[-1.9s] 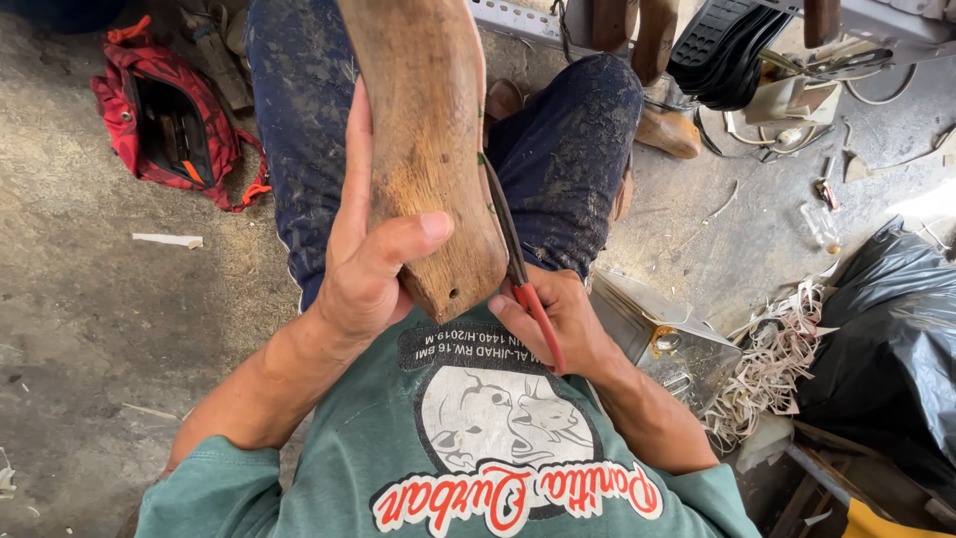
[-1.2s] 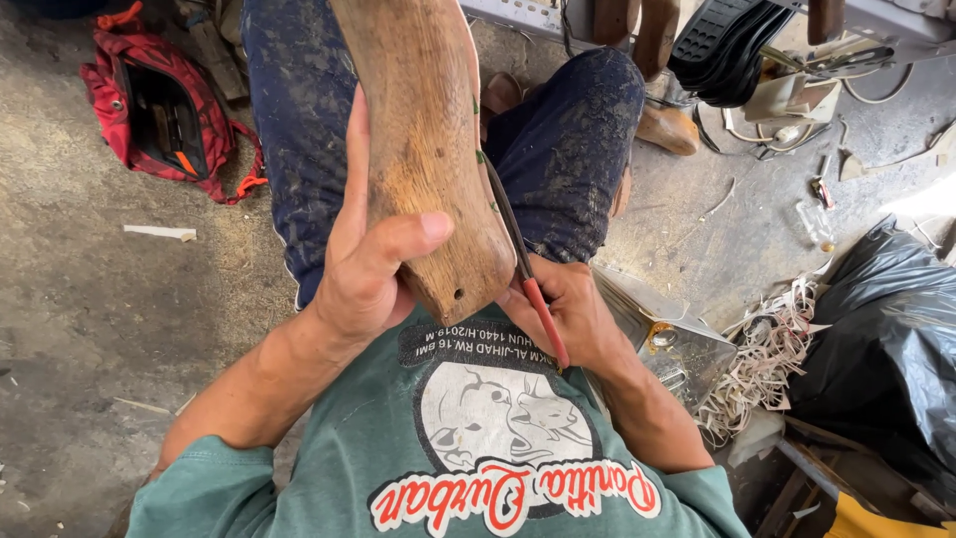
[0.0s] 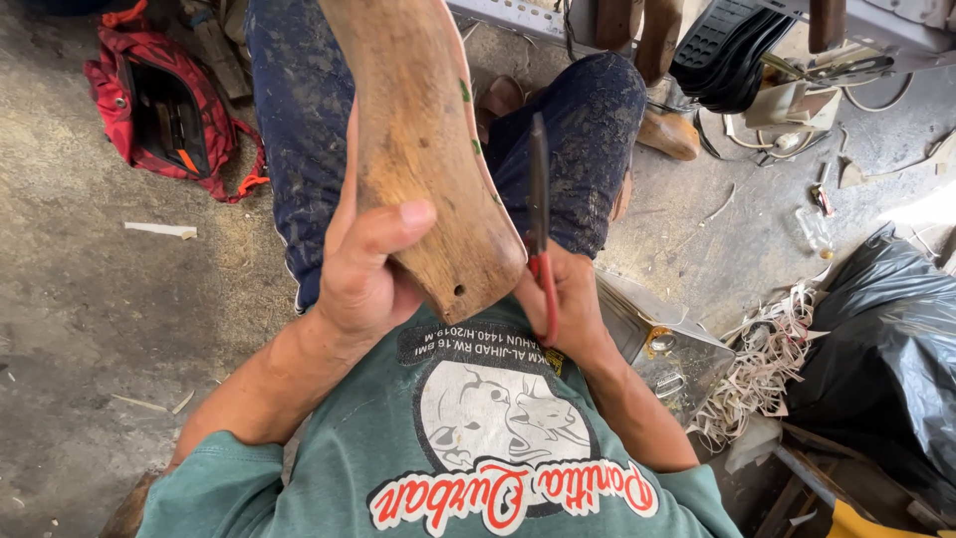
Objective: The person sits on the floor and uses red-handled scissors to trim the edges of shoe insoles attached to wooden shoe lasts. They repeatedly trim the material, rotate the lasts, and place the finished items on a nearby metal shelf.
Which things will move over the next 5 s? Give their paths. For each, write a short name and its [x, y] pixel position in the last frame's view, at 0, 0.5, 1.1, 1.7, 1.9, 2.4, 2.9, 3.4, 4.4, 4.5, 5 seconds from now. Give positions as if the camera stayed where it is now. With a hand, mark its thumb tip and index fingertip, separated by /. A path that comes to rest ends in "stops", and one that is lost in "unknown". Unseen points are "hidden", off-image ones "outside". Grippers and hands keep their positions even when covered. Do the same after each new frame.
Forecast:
red-handled scissors: [541, 247] [557, 207] [548, 213] [564, 217] [576, 190] [580, 186] [587, 182] [557, 132] [521, 263] [516, 268] [524, 279]
brown wooden shoe last with insole: [423, 152] [392, 126] [393, 109] [395, 77] [290, 7] hidden hidden hidden hidden hidden hidden
wooden shoe last marked 37 with insole: hidden hidden hidden hidden hidden hidden hidden outside [436, 261] [439, 266] [442, 274]
left hand: [421, 209]/[398, 88] [327, 126]/[448, 125] [330, 107]/[441, 97] [333, 112]/[448, 74] [276, 92]/outside unknown
right hand: [520, 269]/[542, 292] [524, 226]/[522, 249] [515, 230]/[520, 248] [533, 233]/[544, 254] [547, 208]/[559, 229] [550, 203]/[560, 225] [553, 196]/[569, 222] [504, 167]/[502, 148] [492, 299]/[491, 289] [488, 303]/[494, 297] [503, 300]/[514, 306]

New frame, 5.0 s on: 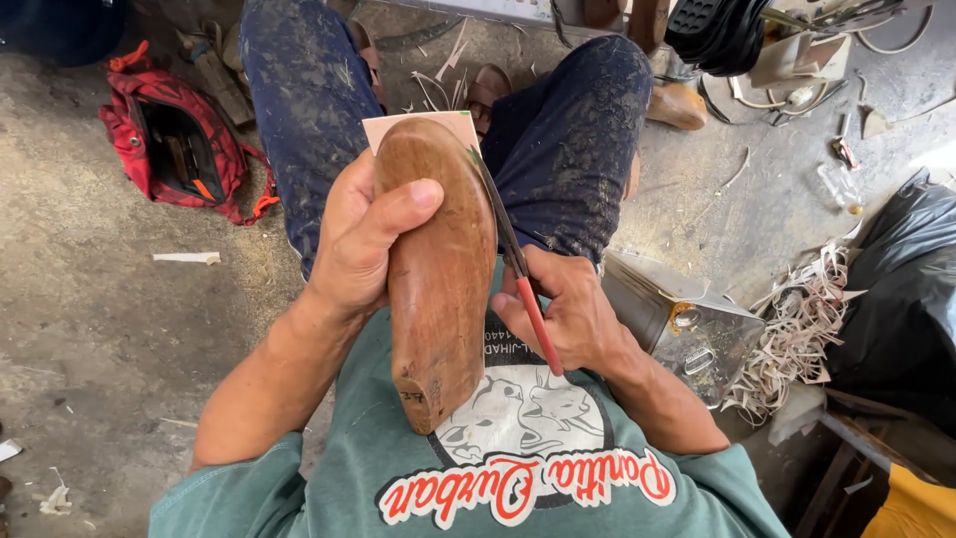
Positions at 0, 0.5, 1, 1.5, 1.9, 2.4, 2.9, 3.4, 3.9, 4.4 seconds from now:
red-handled scissors: [520, 272] [530, 264] [541, 228] [528, 238] [532, 236] [519, 252] [536, 246] [521, 252] [542, 263] [565, 274]
wooden shoe last marked 37 with insole: [438, 276] [442, 276] [461, 266] [436, 269] [427, 273] [438, 288] [436, 281] [438, 296] [454, 304] [460, 312]
left hand: [434, 190]/[434, 168] [446, 193]/[444, 169] [487, 188]/[484, 161] [472, 211]/[467, 177] [452, 217]/[452, 178] [466, 248]/[466, 203] [451, 243]/[469, 191] [459, 264]/[480, 204] [476, 286]/[504, 229] [493, 309]/[518, 243]
right hand: [502, 294]/[514, 299] [511, 287]/[527, 295] [516, 249]/[539, 256] [499, 265]/[527, 237] [500, 263]/[524, 241] [500, 271]/[535, 262] [519, 278]/[529, 244] [509, 281]/[536, 260] [519, 289]/[570, 283] [541, 302]/[587, 283]

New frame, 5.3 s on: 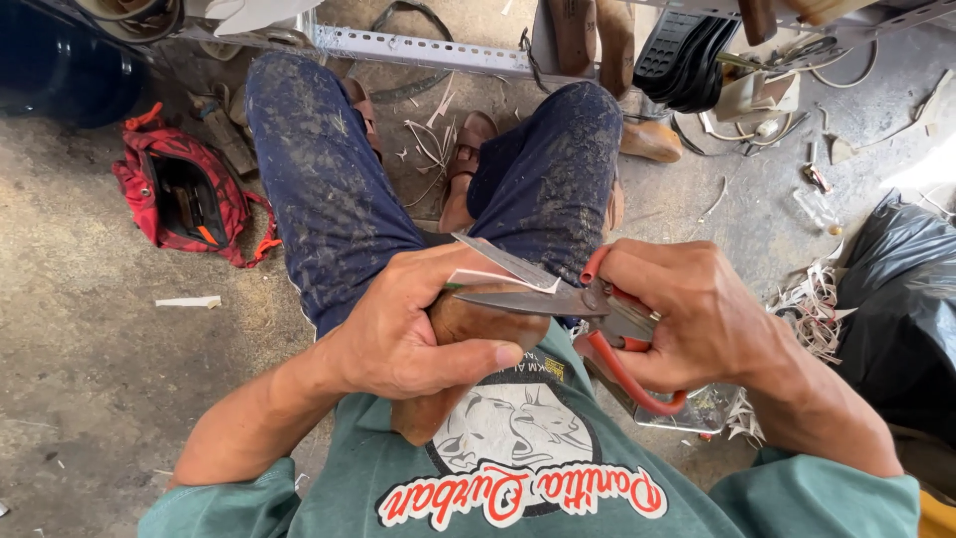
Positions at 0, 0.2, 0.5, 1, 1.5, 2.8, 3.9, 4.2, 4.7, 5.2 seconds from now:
red-handled scissors: [590, 305] [609, 309] [645, 252] [618, 181] [493, 227] [516, 241] [492, 258] [495, 261] [499, 280] [503, 292]
wooden shoe last marked 37 with insole: [466, 347] [470, 348] [481, 332] [404, 159] [233, 140] [230, 132] [243, 142] [247, 140] [248, 133] [257, 140]
left hand: [514, 354]/[525, 290] [519, 361]/[529, 294] [537, 339]/[552, 277] [486, 265]/[480, 198] [388, 175]/[353, 106] [389, 216]/[361, 137] [399, 225]/[368, 154] [402, 227]/[370, 149] [398, 239]/[368, 158] [406, 262]/[389, 191]
right hand: [576, 340]/[605, 302] [596, 350]/[623, 316] [635, 316]/[642, 269] [569, 221]/[547, 220] [471, 273]/[467, 252] [488, 264]/[511, 283] [466, 296]/[468, 283] [470, 292]/[475, 280] [479, 309]/[495, 313] [479, 316]/[493, 321]

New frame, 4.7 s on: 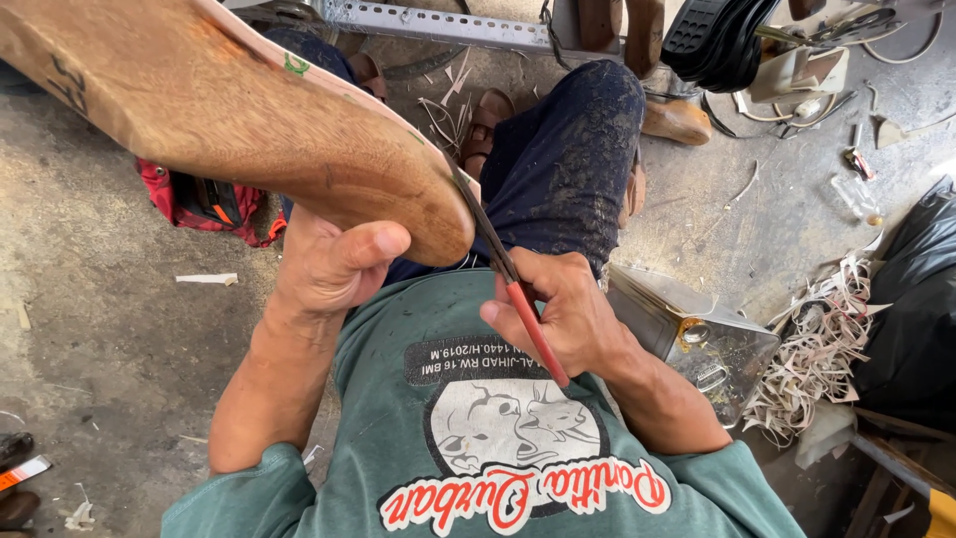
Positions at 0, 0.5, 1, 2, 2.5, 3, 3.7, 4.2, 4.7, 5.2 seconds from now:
red-handled scissors: [508, 276] [512, 289] [511, 287] [511, 286] [513, 290] [520, 299] [512, 292] stops
wooden shoe last marked 37 with insole: [246, 120] [256, 126] [288, 134] [340, 154] [357, 169] [367, 180] [385, 190] [391, 194] [398, 194] [408, 203]
left hand: [404, 231]/[373, 146] [412, 255]/[394, 181] [428, 271]/[423, 204] [430, 308]/[440, 252] [428, 327]/[442, 270] [416, 342]/[440, 284] [362, 176]/[389, 122] [376, 183]/[393, 113] [381, 182]/[403, 118] [391, 190]/[410, 122]
right hand: [487, 307]/[503, 310] [486, 314]/[501, 319] [483, 311]/[497, 317] [491, 312]/[506, 316] [496, 318]/[513, 321] [508, 328]/[533, 338] [502, 319]/[525, 333] stops

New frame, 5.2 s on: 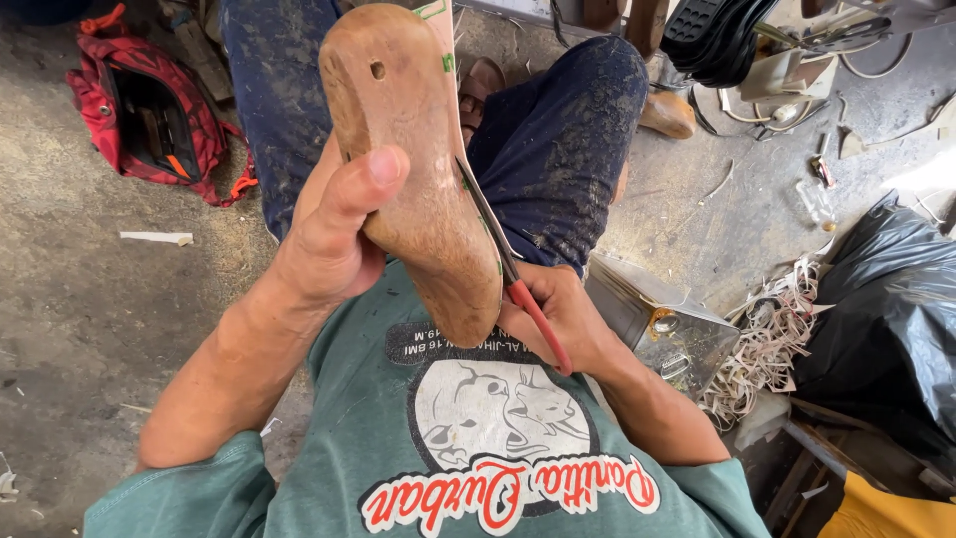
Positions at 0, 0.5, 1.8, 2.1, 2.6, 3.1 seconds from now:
red-handled scissors: [511, 278] [521, 294] [501, 200] [507, 200] [524, 223] [568, 166]
wooden shoe last marked 37 with insole: [418, 179] [422, 180] [447, 217] [458, 227] [473, 240] [394, 176]
left hand: [403, 163]/[426, 86] [402, 166]/[438, 96] [425, 209]/[450, 131] [436, 219]/[453, 133] [464, 216]/[474, 129] [363, 156]/[419, 122]
right hand: [495, 307]/[521, 323] [482, 302]/[506, 311] [481, 288]/[504, 289] [490, 270]/[510, 278] [483, 250]/[511, 261] [542, 190]/[581, 181]

